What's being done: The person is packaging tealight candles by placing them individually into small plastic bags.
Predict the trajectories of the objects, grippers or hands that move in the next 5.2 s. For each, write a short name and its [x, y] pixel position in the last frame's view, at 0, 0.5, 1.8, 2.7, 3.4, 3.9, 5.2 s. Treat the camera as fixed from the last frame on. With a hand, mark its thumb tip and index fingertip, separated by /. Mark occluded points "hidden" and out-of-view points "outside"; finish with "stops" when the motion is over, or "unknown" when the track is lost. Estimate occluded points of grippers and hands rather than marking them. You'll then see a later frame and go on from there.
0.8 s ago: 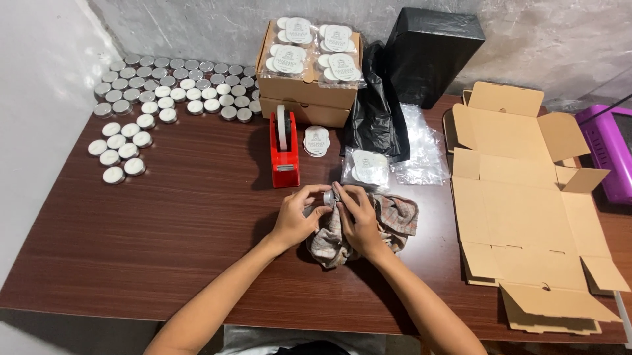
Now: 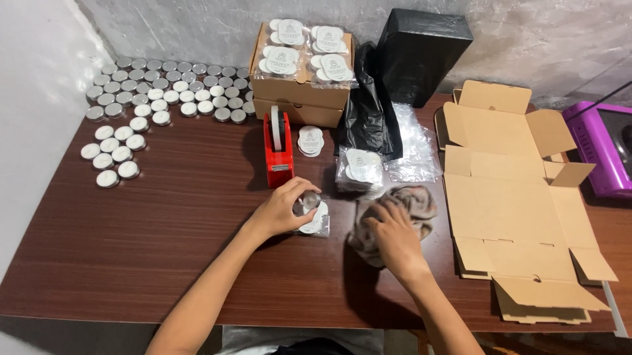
grey-brown patterned cloth: [391, 223] [399, 231] [406, 227] stops
small empty clear plastic bag: hidden hidden [409, 133] [406, 131] [432, 113] [446, 102] [320, 218]
right hand: [374, 235]/[366, 226] [374, 221]/[375, 210] [407, 134]/[405, 135] [402, 136]/[407, 137] [434, 119]/[441, 117] [450, 115]/[450, 114] [330, 211]/[339, 188]

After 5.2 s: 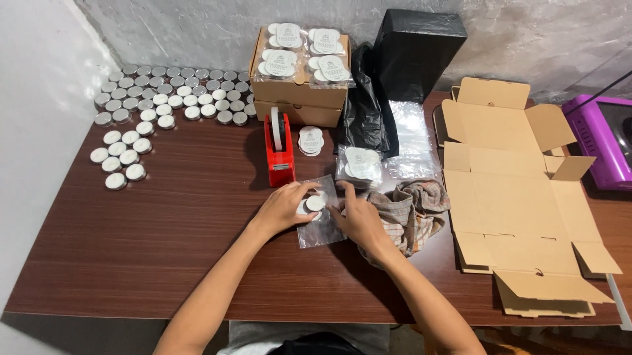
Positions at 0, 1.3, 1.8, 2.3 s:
tealight candle in metal cup: [315, 203] [335, 206] [334, 206] [332, 211]
small empty clear plastic bag: [320, 216] [314, 211] [309, 200] [305, 230]
left hand: [315, 217]/[317, 187] [317, 258]/[315, 227] [308, 237]/[305, 209] [299, 221]/[304, 209]
right hand: [330, 209]/[338, 186] [335, 219]/[333, 197] [331, 215]/[328, 195] [332, 218]/[328, 204]

